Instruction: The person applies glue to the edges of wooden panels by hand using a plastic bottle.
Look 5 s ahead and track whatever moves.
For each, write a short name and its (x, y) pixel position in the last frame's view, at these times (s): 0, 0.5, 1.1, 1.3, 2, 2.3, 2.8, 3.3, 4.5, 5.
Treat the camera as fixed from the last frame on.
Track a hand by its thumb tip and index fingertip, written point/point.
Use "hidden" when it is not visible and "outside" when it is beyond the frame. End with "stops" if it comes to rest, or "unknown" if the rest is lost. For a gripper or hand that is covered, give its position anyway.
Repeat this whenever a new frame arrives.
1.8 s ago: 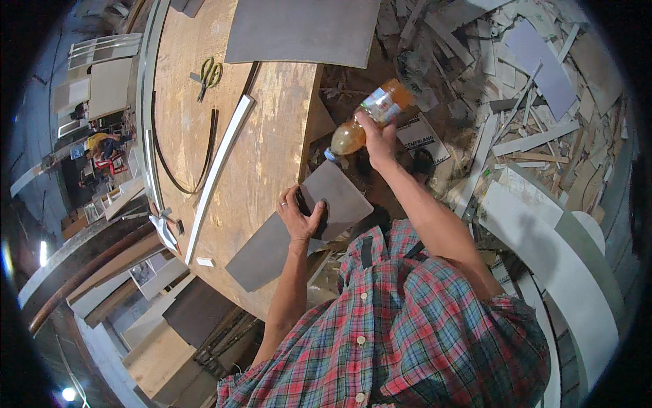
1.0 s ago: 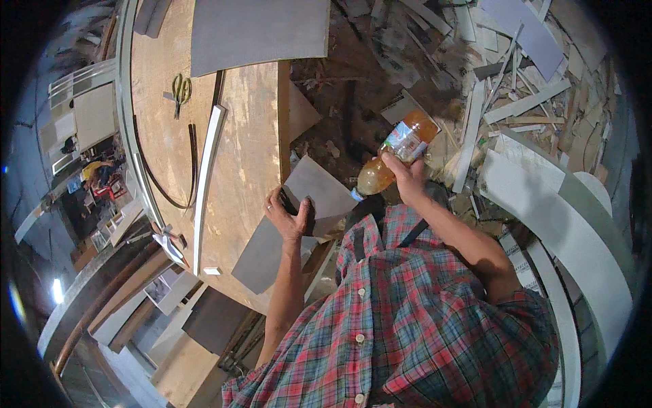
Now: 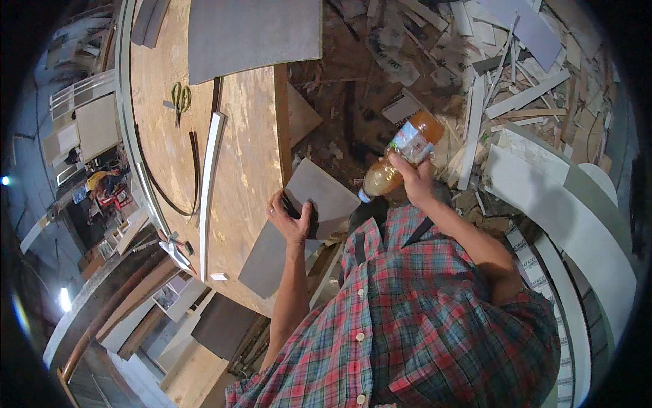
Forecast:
plastic bottle of amber glue: (403, 155) (366, 129) (400, 147) (383, 138) (354, 115) (350, 111) (366, 127) (404, 161) (425, 178) (407, 186)
long panel with gray-brown and white faces: (300, 226) (300, 226) (300, 224) (299, 225) (299, 223) (300, 225) (299, 225) (303, 223) (298, 218) (301, 209)
left hand: (309, 202)/(283, 191) (309, 202)/(283, 191) (308, 202)/(282, 191) (310, 202)/(282, 192) (311, 202)/(283, 190) (310, 202)/(283, 191) (310, 202)/(282, 191) (308, 202)/(282, 191) (279, 247)/(254, 239) (284, 250)/(260, 239)
right hand: (391, 153)/(395, 144) (356, 133)/(360, 126) (391, 151)/(392, 143) (372, 144)/(374, 136) (343, 113)/(350, 103) (338, 114)/(343, 105) (357, 132)/(360, 119) (394, 167)/(395, 154) (446, 186)/(437, 175) (423, 186)/(414, 173)

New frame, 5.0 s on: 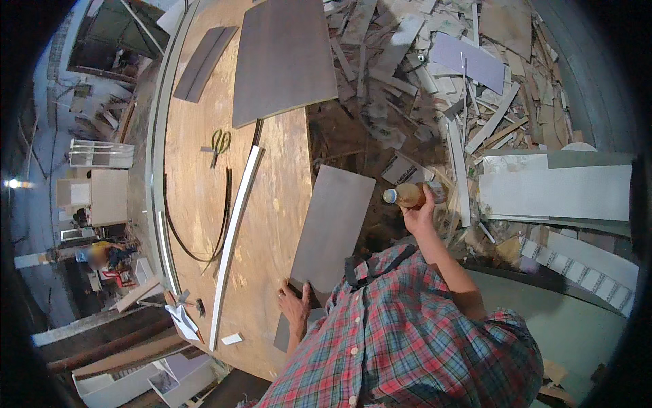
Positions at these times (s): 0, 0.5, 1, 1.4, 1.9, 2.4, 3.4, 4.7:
plastic bottle of amber glue: (416, 195) (418, 185) (410, 165) (378, 155) (336, 180) (292, 161) (291, 104) (276, 175)
long panel with gray-brown and white faces: (326, 245) (321, 252) (305, 259) (293, 256) (285, 271) stops
left hand: (311, 288)/(285, 281) (325, 302)/(305, 284) (294, 319)/(284, 297) (277, 317)/(266, 310) (282, 303)/(273, 296) stops
right hand: (427, 187)/(418, 185) (430, 176)/(420, 175) (418, 157)/(408, 152) (392, 141)/(376, 139) (326, 184)/(328, 160) (292, 180)/(283, 161) (280, 125)/(288, 93) (275, 200)/(273, 185)

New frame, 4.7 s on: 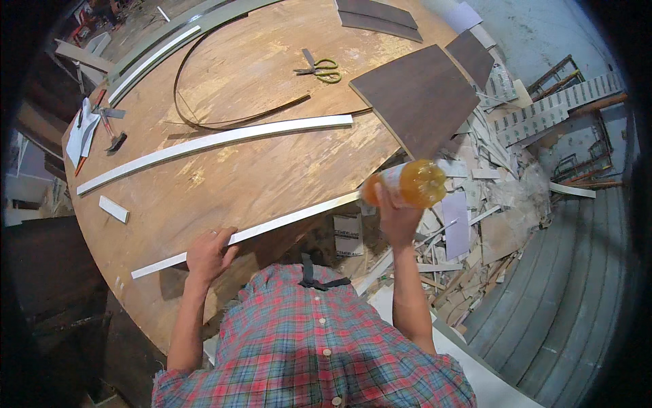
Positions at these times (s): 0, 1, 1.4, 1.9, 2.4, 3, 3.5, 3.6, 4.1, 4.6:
plastic bottle of amber glue: (403, 186) (425, 238) (434, 273) (348, 287) (165, 345) (168, 346) (220, 321) (231, 316) (265, 299) (188, 360)
long panel with gray-brown and white faces: (268, 226) (257, 222) (265, 246) (251, 275) (244, 281) (201, 302) (228, 290) (235, 286) (252, 277) (249, 279)
left hand: (235, 249)/(232, 232) (190, 261)/(179, 243) (201, 297)/(193, 291) (181, 326)/(173, 317) (196, 313)/(191, 302) stops
right hand: (376, 191)/(388, 183) (423, 234)/(429, 229) (433, 269)/(440, 264) (338, 292)/(349, 262) (165, 351)/(149, 326) (172, 348)/(152, 329) (210, 321)/(207, 299) (221, 316)/(218, 296) (249, 301)/(253, 283) (179, 359)/(168, 337)

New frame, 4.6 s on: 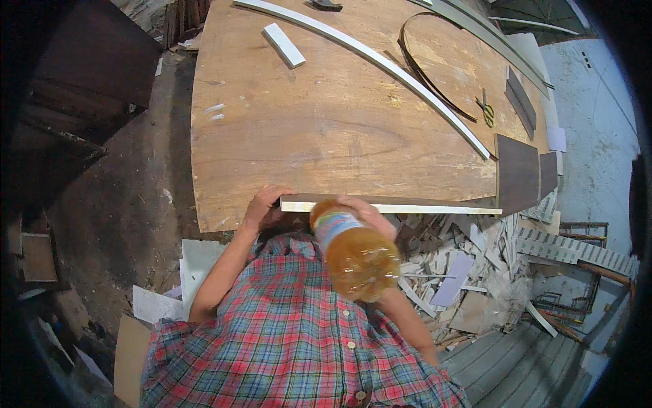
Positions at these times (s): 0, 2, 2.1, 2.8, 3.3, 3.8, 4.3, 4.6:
plastic bottle of amber glue: (352, 248) (368, 245) (357, 249) (380, 235) (269, 287) (399, 241) (515, 252) (493, 227)
long panel with gray-brown and white faces: (397, 207) (400, 208) (401, 207) (417, 209) (392, 207) (410, 202) (400, 207) (398, 208)
right hand: (325, 242)/(341, 206) (347, 241)/(367, 206) (336, 244)/(354, 209) (357, 226)/(368, 196) (264, 265)/(251, 248) (369, 237)/(407, 207) (515, 241)/(521, 244) (482, 217)/(493, 217)

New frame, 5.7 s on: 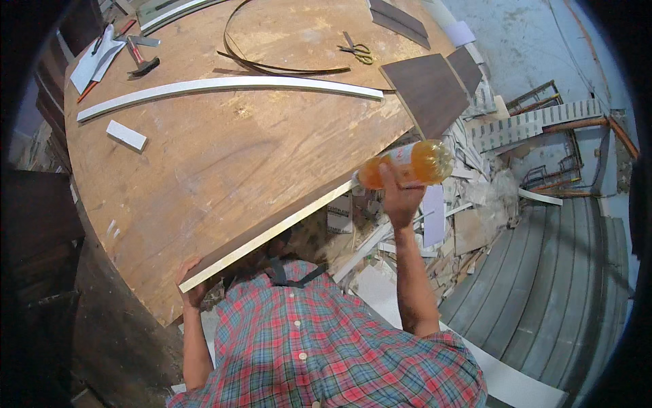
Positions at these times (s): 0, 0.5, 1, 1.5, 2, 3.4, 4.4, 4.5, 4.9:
plastic bottle of amber glue: (404, 166) (415, 164) (393, 180) (355, 218) (353, 224) (436, 144) (287, 270) (266, 280) (194, 334)
long panel with gray-brown and white faces: (311, 206) (309, 207) (307, 210) (303, 215) (299, 217) (311, 205) (290, 217) (297, 214) (283, 226)
right hand: (384, 168)/(394, 157) (396, 166)/(402, 163) (372, 181)/(373, 178) (326, 218)/(341, 193) (325, 221)/(352, 193) (421, 140)/(447, 135) (260, 271)/(269, 233) (240, 284)/(241, 247) (185, 334)/(162, 308)

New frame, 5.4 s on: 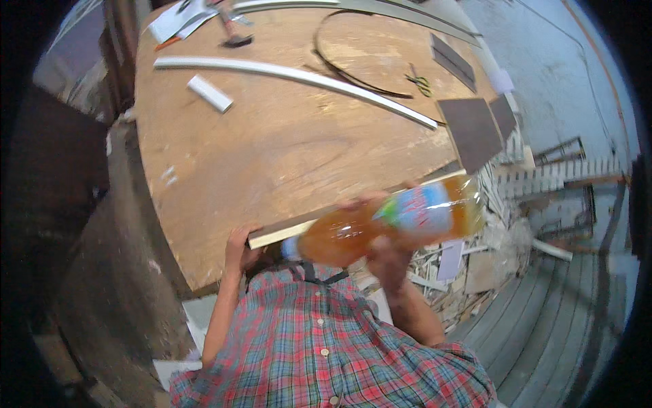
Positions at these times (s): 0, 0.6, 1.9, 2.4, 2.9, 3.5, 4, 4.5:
plastic bottle of amber glue: (385, 222) (417, 258) (421, 275) (464, 238) (448, 226) (404, 222) (426, 216) (447, 212)
long panel with gray-brown and white faces: (351, 207) (349, 197) (439, 202) (443, 138) (387, 169) (352, 188) (373, 175) (405, 129)
left hand: (261, 241)/(259, 229) (228, 237)/(229, 228) (440, 181)/(438, 170) (337, 192)/(340, 189) (266, 245)/(269, 239) (245, 272)/(227, 254) (275, 294)/(242, 254) (421, 97)/(391, 32)
right hand: (365, 238)/(363, 198) (432, 260)/(422, 252) (429, 276)/(425, 265) (469, 245)/(469, 224) (456, 230)/(448, 215) (415, 222)/(409, 208) (439, 217)/(426, 191) (457, 216)/(449, 199)

